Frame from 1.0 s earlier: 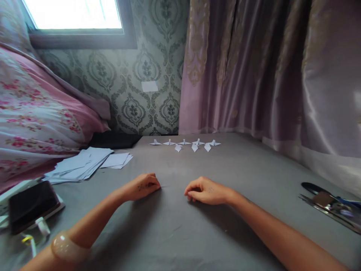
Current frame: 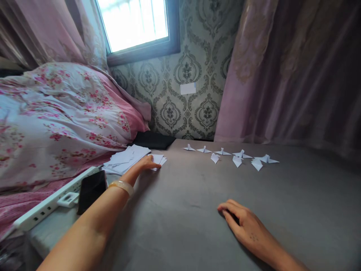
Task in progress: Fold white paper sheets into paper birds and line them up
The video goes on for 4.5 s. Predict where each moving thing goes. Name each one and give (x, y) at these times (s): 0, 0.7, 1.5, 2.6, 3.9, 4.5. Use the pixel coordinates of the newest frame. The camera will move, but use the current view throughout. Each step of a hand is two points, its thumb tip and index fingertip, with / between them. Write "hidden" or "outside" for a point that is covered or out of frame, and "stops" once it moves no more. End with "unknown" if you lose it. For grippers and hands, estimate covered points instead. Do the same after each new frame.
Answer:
small white square paper sheet: (156, 159) (156, 159) (157, 158) (239, 207) (231, 198) (227, 198)
left hand: (161, 166)/(154, 161) (157, 166)/(153, 158) (155, 166)/(156, 165) (224, 184)/(220, 183) (228, 202)/(221, 209) (214, 195)/(209, 201)
right hand: (224, 211)/(218, 216) (224, 211)/(218, 216) (224, 210)/(218, 215) (236, 201)/(230, 199) (239, 212)/(236, 214) (240, 205)/(247, 217)

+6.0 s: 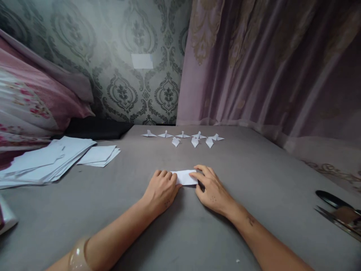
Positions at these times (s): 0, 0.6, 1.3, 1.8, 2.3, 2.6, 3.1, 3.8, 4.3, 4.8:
small white square paper sheet: (185, 178) (182, 174) (186, 181) (185, 180) (186, 180) (185, 181) (184, 181) (188, 173) (190, 179) (195, 189)
left hand: (182, 184)/(174, 185) (184, 173)/(184, 175) (181, 188)/(181, 188) (181, 182)/(178, 188) (182, 183)/(186, 186) (181, 189)/(187, 187) (182, 185)/(181, 191) (186, 180)/(182, 181) (188, 182)/(188, 175) (192, 181)/(192, 189)
right hand: (202, 185)/(190, 176) (208, 174)/(201, 160) (192, 183)/(191, 189) (191, 180)/(195, 188) (191, 181)/(192, 180) (191, 184)/(180, 180) (192, 182)/(187, 176) (195, 178)/(195, 178) (191, 182)/(191, 172) (198, 175)/(198, 185)

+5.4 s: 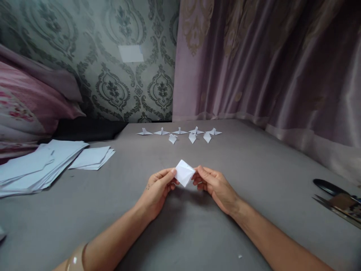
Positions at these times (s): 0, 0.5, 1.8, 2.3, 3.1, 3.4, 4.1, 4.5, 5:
small white square paper sheet: (184, 173) (188, 173) (181, 182) (185, 172) (185, 170) (184, 174) (183, 174) (177, 171) (177, 168)
left hand: (178, 170)/(182, 174) (175, 167)/(187, 172) (184, 177)/(184, 171) (180, 171)/(182, 169) (173, 176)/(171, 183) (174, 180)/(171, 190) (178, 190)/(180, 176) (167, 185)/(172, 173) (178, 179)/(181, 182)
right hand: (197, 169)/(189, 175) (193, 175)/(189, 180) (187, 184)/(185, 171) (189, 178)/(187, 172) (198, 172)/(201, 160) (200, 173)/(196, 165) (191, 187)/(187, 178) (192, 185)/(187, 181) (193, 183)/(188, 180)

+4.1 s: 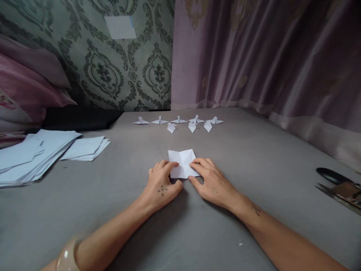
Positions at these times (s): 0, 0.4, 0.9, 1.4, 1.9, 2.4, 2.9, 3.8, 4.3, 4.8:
small white square paper sheet: (183, 163) (177, 161) (177, 158) (179, 156) (179, 156) (177, 155) (177, 156) (182, 156) stops
left hand: (178, 180)/(180, 166) (166, 175)/(172, 163) (179, 170)/(181, 172) (181, 163)/(181, 168) (182, 163)/(181, 168) (181, 164)/(181, 167) (168, 164)/(172, 167) (180, 166)/(183, 169) (182, 172)/(187, 173) (176, 184)/(181, 184)
right hand: (191, 177)/(187, 168) (193, 175)/(187, 171) (193, 173)/(189, 170) (194, 167)/(191, 170) (195, 166)/(195, 168) (192, 170)/(183, 169) (185, 178)/(183, 170) (194, 173)/(186, 175) (203, 168)/(196, 173) (189, 179)/(186, 166)

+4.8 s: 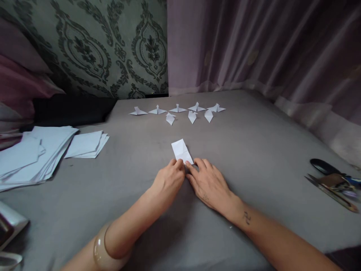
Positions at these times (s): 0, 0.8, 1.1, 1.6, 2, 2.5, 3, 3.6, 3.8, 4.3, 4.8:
left hand: (177, 178)/(182, 178) (171, 170)/(177, 176) (170, 157)/(174, 147) (177, 169)/(180, 171) (170, 172)/(176, 172) (180, 162)/(177, 165) (180, 162)/(180, 154) (173, 156)/(176, 144) (176, 158)/(176, 151) (180, 164)/(186, 165) (179, 167)/(189, 169)
right hand: (189, 176)/(186, 163) (187, 162)/(189, 159) (192, 160)/(187, 159) (202, 168)/(193, 164) (199, 171)/(193, 170) (195, 166)/(194, 167) (195, 166)/(190, 165) (195, 171)/(185, 167) (196, 172)/(186, 170) (201, 166)/(194, 165) (202, 167)/(191, 164)

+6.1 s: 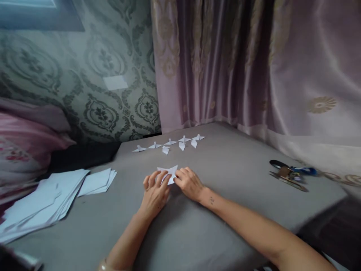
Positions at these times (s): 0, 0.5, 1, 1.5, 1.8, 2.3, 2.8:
left hand: (168, 184)/(171, 177) (167, 192)/(173, 191) (166, 191)/(172, 192) (172, 184)/(170, 190) (172, 184)/(172, 187) (171, 187)/(169, 184) (166, 181)/(166, 169)
right hand: (176, 181)/(175, 182) (189, 187)/(182, 186) (186, 188)/(179, 187) (183, 183)/(182, 186) (183, 183)/(183, 185) (185, 187)/(177, 189) (178, 195)/(175, 188)

